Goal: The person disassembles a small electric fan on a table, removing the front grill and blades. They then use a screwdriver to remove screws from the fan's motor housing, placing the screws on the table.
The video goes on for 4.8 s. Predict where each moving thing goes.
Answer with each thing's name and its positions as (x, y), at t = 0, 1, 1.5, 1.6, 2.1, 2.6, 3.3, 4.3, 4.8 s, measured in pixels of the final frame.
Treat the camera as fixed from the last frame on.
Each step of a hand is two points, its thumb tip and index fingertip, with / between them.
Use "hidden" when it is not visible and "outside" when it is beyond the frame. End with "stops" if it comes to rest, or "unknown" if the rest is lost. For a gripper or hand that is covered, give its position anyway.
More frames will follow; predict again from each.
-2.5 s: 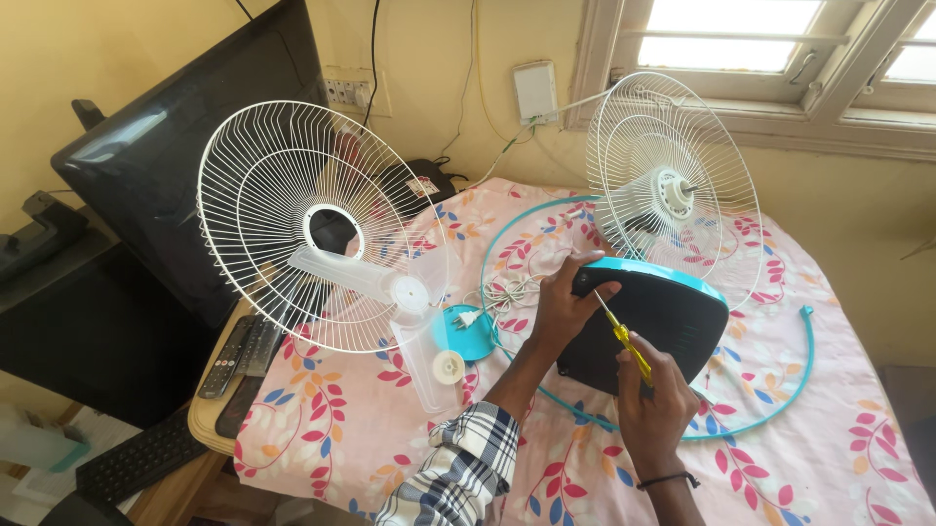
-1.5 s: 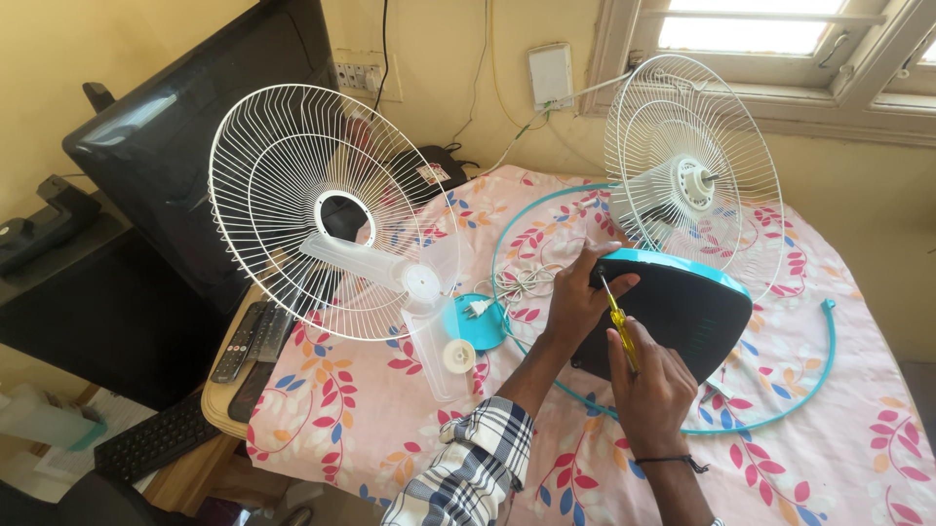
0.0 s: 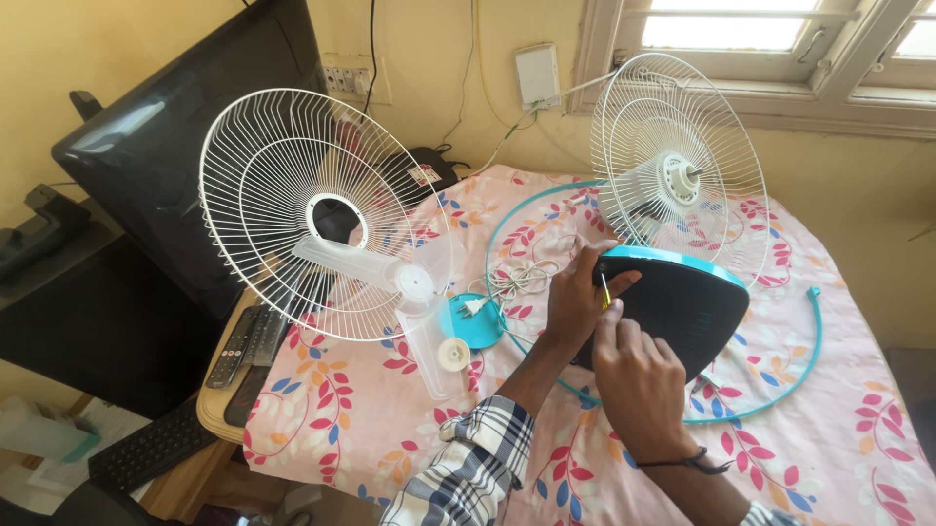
yellow-handled screwdriver: (607, 301) (616, 311) (615, 315) (611, 305) (611, 303) (611, 295) (606, 309) (615, 301) (628, 322)
right hand: (617, 340)/(617, 300) (621, 319)/(627, 298) (611, 324)/(623, 301) (608, 320)/(615, 311) (605, 319)/(619, 312) (610, 322)/(615, 299) (614, 315)/(603, 315) (622, 307)/(614, 303) (628, 344)/(634, 312)

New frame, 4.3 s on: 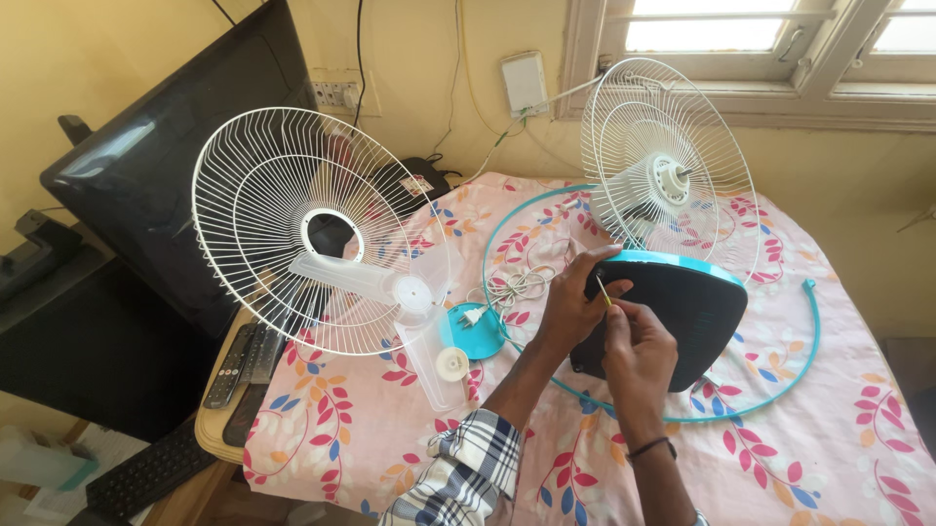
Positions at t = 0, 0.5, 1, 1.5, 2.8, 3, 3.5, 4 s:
yellow-handled screwdriver: (608, 304) (621, 324) (622, 323) (613, 318) (613, 308) (612, 309) (624, 303) (616, 310)
left hand: (629, 285)/(614, 246) (627, 284)/(611, 248) (630, 287)/(608, 252) (636, 288)/(609, 250) (641, 289)/(618, 246) (645, 288)/(617, 248) stops
right hand: (615, 309)/(608, 305) (622, 346)/(627, 314) (623, 341)/(637, 327) (613, 340)/(625, 312) (613, 336)/(609, 309) (604, 333)/(611, 329) (639, 342)/(637, 305) (618, 341)/(615, 319)

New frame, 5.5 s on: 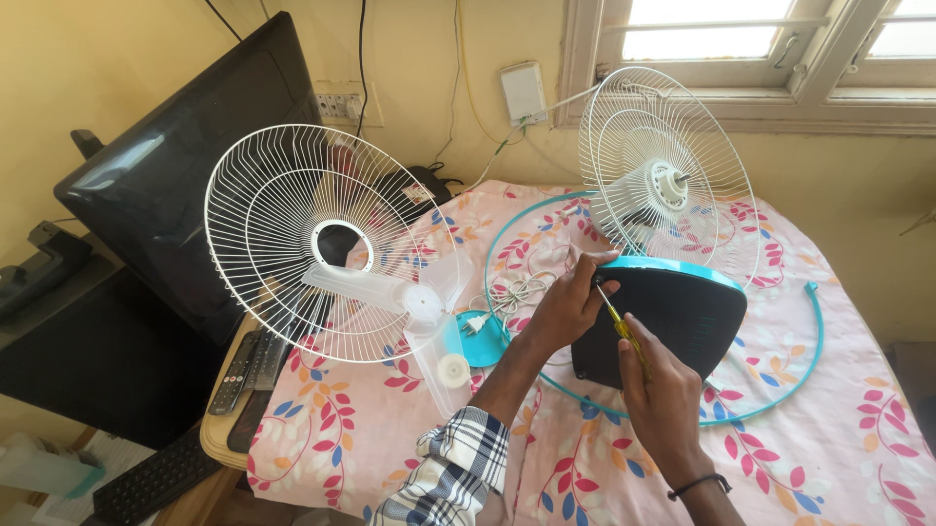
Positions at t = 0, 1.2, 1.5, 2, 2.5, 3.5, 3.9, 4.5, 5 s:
right hand: (622, 345)/(629, 316) (610, 340)/(620, 310) (602, 341)/(613, 311) (612, 359)/(598, 316) (614, 351)/(611, 327) (611, 347)/(607, 309) (607, 362)/(599, 319) (617, 342)/(627, 324) (628, 345)/(636, 331)

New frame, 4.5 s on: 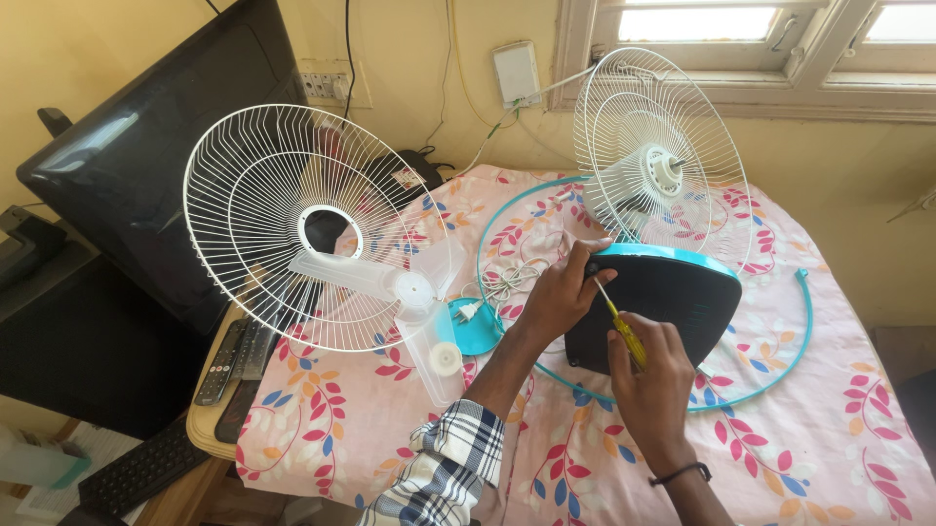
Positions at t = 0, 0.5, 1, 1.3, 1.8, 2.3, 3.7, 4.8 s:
right hand: (614, 331)/(624, 313) (625, 335)/(633, 320) (621, 328)/(632, 312) (608, 331)/(619, 315) (603, 339)/(602, 317) (605, 346)/(605, 320) (623, 341)/(625, 312) (630, 336)/(637, 321)

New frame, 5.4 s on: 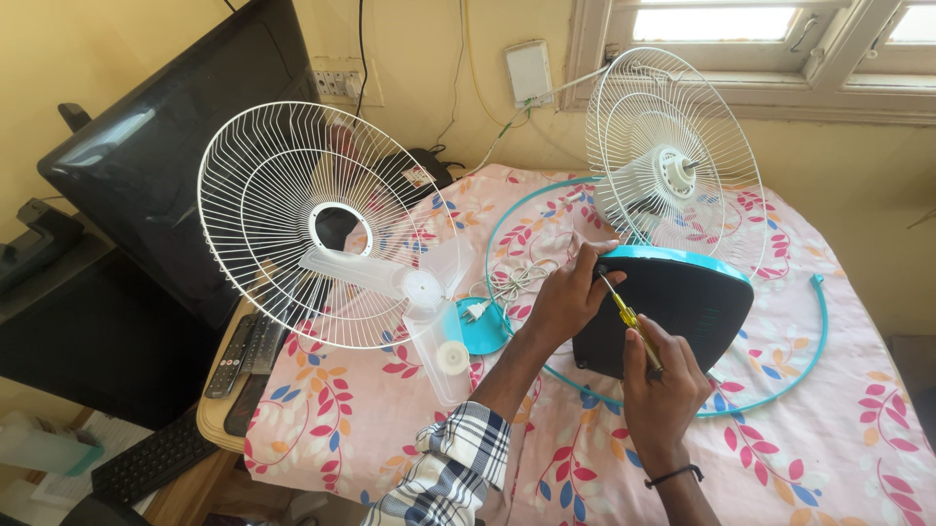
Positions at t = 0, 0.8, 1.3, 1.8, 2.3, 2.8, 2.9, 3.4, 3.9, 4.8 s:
yellow-handled screwdriver: (630, 319) (609, 318) (612, 321) (612, 328) (614, 324) stops
right hand: (633, 332)/(644, 318) (602, 348)/(595, 326) (608, 353)/(598, 338) (592, 342)/(610, 299) (606, 342)/(611, 322) (607, 343)/(601, 324) (587, 347)/(594, 325) (601, 331)/(619, 325) (610, 339)/(603, 321) (604, 342)/(605, 320)

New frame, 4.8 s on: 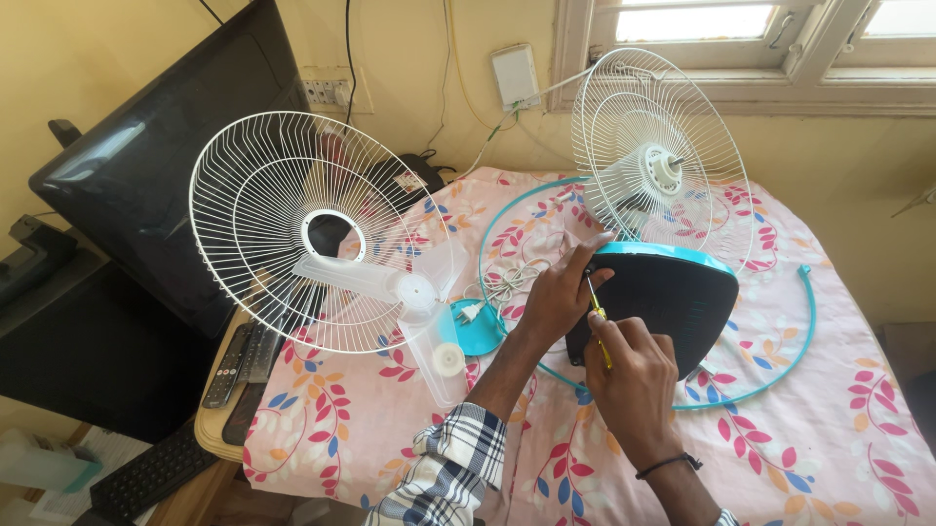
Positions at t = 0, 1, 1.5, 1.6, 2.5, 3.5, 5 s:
yellow-handled screwdriver: (600, 317) (752, 386) (745, 393) (714, 382) (742, 368) (723, 356) (723, 356)
black fan base cover: (654, 313) (643, 312) (643, 313) (641, 316) (628, 308) (630, 309) (644, 305)
small black rubber foot with screw: (588, 269) (578, 266) (576, 272) (574, 273) (554, 267) (511, 297) (538, 318)
left hand: (612, 271)/(606, 232) (599, 265)/(589, 222) (594, 272)/(581, 221) (594, 274)/(573, 223) (570, 269)/(556, 254) (510, 301)/(507, 288) (531, 319)/(538, 313)
right hand: (593, 340)/(593, 317) (744, 389)/(752, 381) (730, 398)/(762, 384) (702, 393)/(726, 373) (739, 374)/(751, 360) (637, 356)/(633, 348) (549, 333)/(550, 316)

